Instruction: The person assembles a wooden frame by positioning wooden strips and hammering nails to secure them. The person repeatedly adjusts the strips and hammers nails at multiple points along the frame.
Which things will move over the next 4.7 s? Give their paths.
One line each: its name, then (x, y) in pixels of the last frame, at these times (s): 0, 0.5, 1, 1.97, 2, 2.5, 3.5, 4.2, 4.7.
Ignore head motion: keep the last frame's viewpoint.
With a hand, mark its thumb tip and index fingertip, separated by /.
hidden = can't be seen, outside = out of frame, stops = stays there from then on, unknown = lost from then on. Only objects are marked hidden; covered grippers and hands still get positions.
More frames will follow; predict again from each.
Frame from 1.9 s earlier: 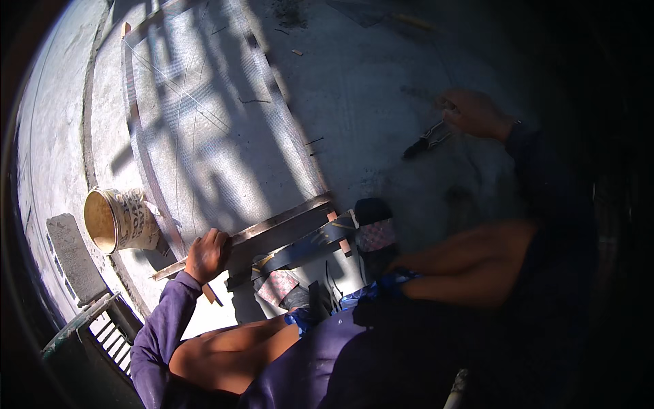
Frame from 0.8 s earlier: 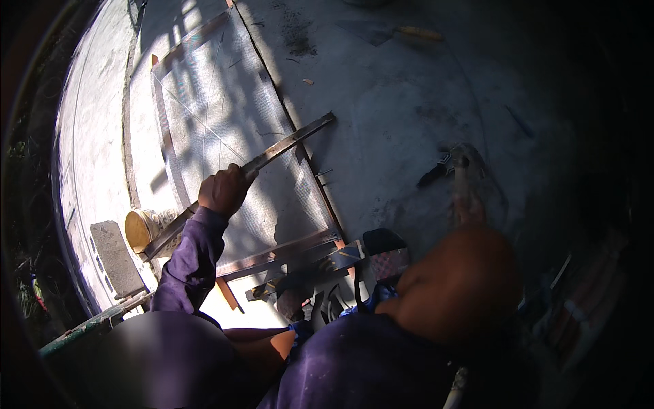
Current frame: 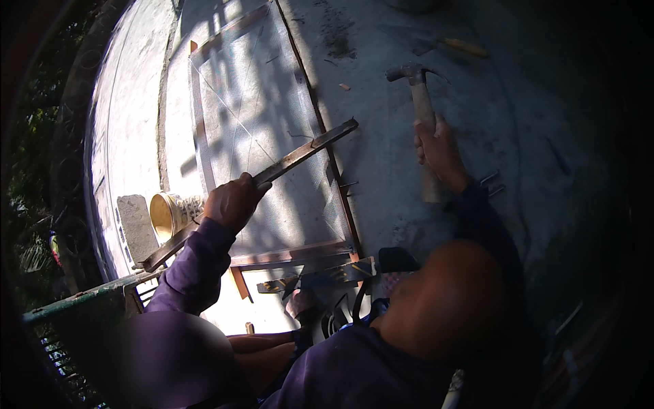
long thin wooden strip: (250, 185) (242, 200) (253, 218) (254, 222) (254, 222) (253, 220) (185, 272) (184, 263) (184, 262)
claw hammer with wooden handle: (424, 118) (393, 124) (396, 150) (373, 174) (379, 172) (393, 156) (223, 148) (142, 182) (146, 187)
left hand: (268, 187)/(247, 190) (251, 205)/(234, 208) (257, 226)/(242, 224) (259, 228)/(244, 228) (259, 228)/(244, 227) (260, 229)/(245, 227) (185, 271)/(184, 277) (184, 261)/(183, 267) (184, 260)/(184, 265)
right hand: (415, 121)/(418, 123) (386, 145)/(392, 133) (394, 172)/(402, 162) (383, 187)/(394, 176) (382, 190)/(392, 178) (389, 182)/(399, 171) (250, 171)/(245, 161) (157, 199)/(157, 185) (160, 197)/(155, 182)

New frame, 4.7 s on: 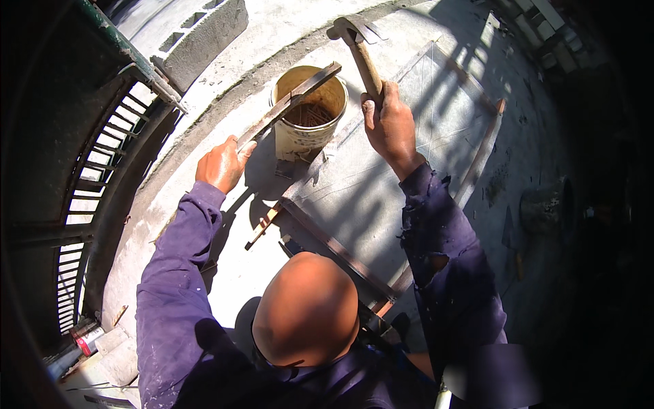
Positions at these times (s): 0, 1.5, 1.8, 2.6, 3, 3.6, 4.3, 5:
long thin wooden strip: (242, 143) (215, 150) (196, 208) (219, 220) (219, 220) (222, 217) stops
claw hammer with wooden handle: (368, 72) (394, 98) (339, 177) (210, 143) (202, 144) (197, 142) (199, 156) (197, 153)
left hand: (253, 146)/(231, 142) (224, 151)/(207, 153) (200, 207)/(194, 217) (226, 226)/(219, 235) (227, 224)/(221, 233) (232, 227)/(226, 232) (236, 232)/(228, 233) (234, 234)/(226, 233)
right hand: (366, 99)/(381, 87) (379, 134)/(389, 129) (345, 207)/(347, 196) (221, 161)/(228, 149) (213, 162)/(218, 150) (203, 161)/(207, 149) (210, 167)/(216, 160) (211, 165)/(220, 158)

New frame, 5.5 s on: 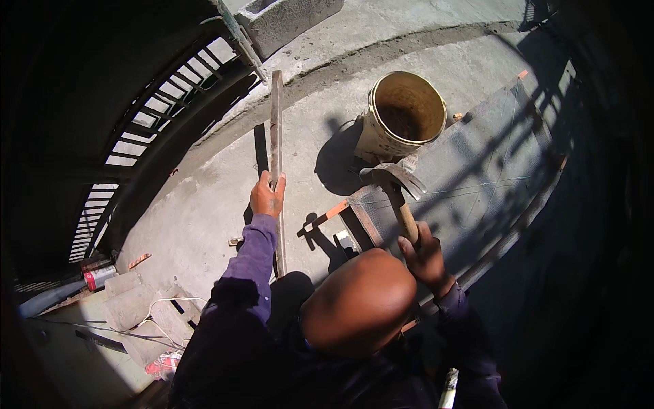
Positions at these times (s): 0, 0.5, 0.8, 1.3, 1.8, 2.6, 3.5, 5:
long thin wooden strip: (277, 174) (266, 143) (271, 131) (279, 129) (279, 126) stops
claw hammer with wooden handle: (403, 213) (422, 241) (379, 199) (370, 207) (363, 170) (326, 97) (336, 99) (327, 98)
left hand: (282, 176)/(271, 181) (272, 140)/(258, 142) (276, 132)/(263, 132) (285, 131)/(273, 127) (286, 127)/(273, 124) (285, 133)/(275, 124) (288, 125)/(277, 122) (286, 125)/(275, 121)
right hand: (401, 237)/(408, 230) (414, 267)/(422, 260) (376, 229)/(382, 221) (367, 234)/(374, 225) (359, 196)/(370, 189) (327, 119)/(335, 112) (332, 119)/(342, 115) (324, 117)/(333, 118)

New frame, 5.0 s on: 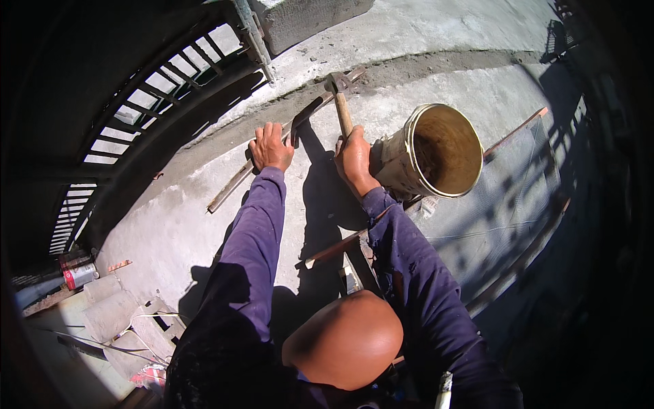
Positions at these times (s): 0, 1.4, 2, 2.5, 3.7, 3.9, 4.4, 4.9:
long thin wooden strip: (283, 132) (422, 150) (389, 151) (390, 155) (420, 137) (410, 117) (417, 132) (431, 142)
claw hammer with wooden handle: (343, 112) (487, 291) (484, 181) (501, 177) (503, 277) (479, 295) (468, 290) (484, 191)
left hand: (290, 136)/(279, 130) (437, 166)/(434, 120) (383, 167)/(359, 152) (379, 169)/(365, 152) (415, 178)/(405, 167) (411, 141)/(392, 128) (399, 161)/(379, 145) (407, 171)/(405, 183)
right hand: (337, 134)/(346, 136) (466, 323)/(472, 314) (473, 216)/(488, 212) (491, 212)/(504, 210) (477, 295)/(476, 296) (456, 311)/(456, 312) (446, 312)/(447, 310) (467, 228)/(479, 225)

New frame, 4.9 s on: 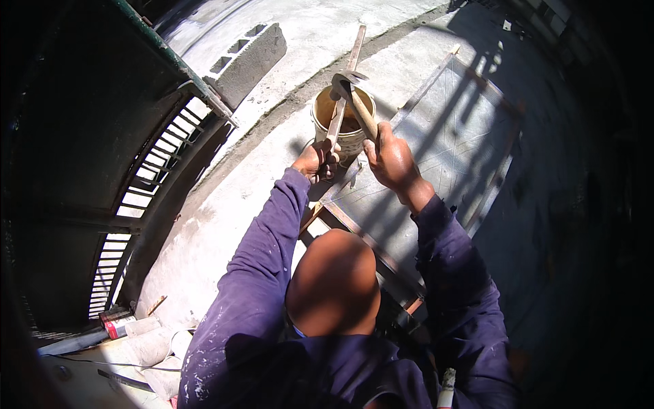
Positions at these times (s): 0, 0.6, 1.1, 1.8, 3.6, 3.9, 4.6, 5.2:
long thin wooden strip: (338, 112) (339, 112) (338, 110) (340, 111) (292, 148) (293, 141) (285, 154) (285, 190)
claw hammer with wooden handle: (362, 112) (369, 102) (360, 97) (356, 118) (430, 253) (430, 244) (416, 196) (378, 110)
left hand: (331, 139)/(337, 149) (335, 137)/(338, 150) (336, 136)/(340, 151) (335, 142)/(338, 152) (296, 140)/(284, 130) (297, 147)/(285, 147) (284, 151)/(279, 172) (288, 187)/(282, 201)
right hand: (366, 141)/(379, 137) (374, 136)/(384, 128) (365, 123)/(381, 119) (369, 145)/(379, 139) (420, 275)/(424, 275) (420, 267)/(425, 267) (406, 217)/(410, 222) (374, 146)/(385, 140)

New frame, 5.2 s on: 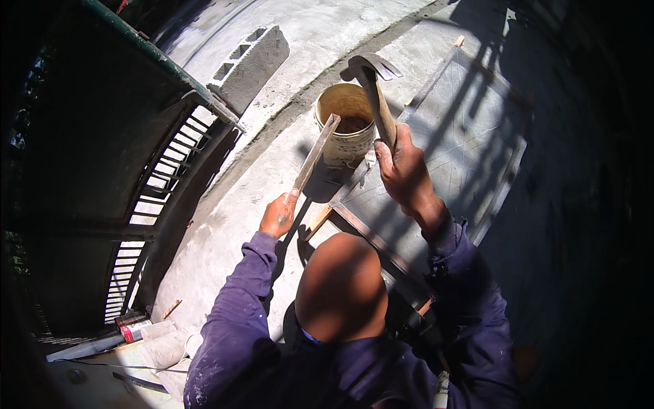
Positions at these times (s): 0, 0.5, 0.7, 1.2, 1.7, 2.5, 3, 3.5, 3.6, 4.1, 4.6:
long thin wooden strip: (293, 194) (297, 194) (299, 193) (302, 190) (299, 191) (257, 206) (255, 204) (257, 209) (255, 209) (256, 216) (275, 190)
claw hammer with wooden handle: (380, 110) (366, 96) (359, 116) (393, 76) (387, 103) (286, 143) (266, 142) (269, 145) (271, 148) (370, 199) (488, 240)
left hand: (296, 191)/(291, 205) (298, 192)/(294, 201) (301, 192)/(297, 200) (303, 189)/(299, 199) (300, 187)/(296, 199) (256, 198)/(257, 212) (253, 196)/(259, 214) (254, 198)/(261, 216) (254, 199)/(261, 217) (262, 210)/(260, 214) (282, 194)/(277, 187)
right hand: (378, 148)/(389, 140) (372, 137)/(383, 126) (364, 148)/(374, 138) (382, 124)/(394, 116) (382, 141)/(394, 128) (293, 164)/(300, 152) (277, 155)/(284, 149) (278, 164)/(287, 158) (278, 165)/(288, 162) (375, 220)/(381, 216) (489, 265)/(496, 251)

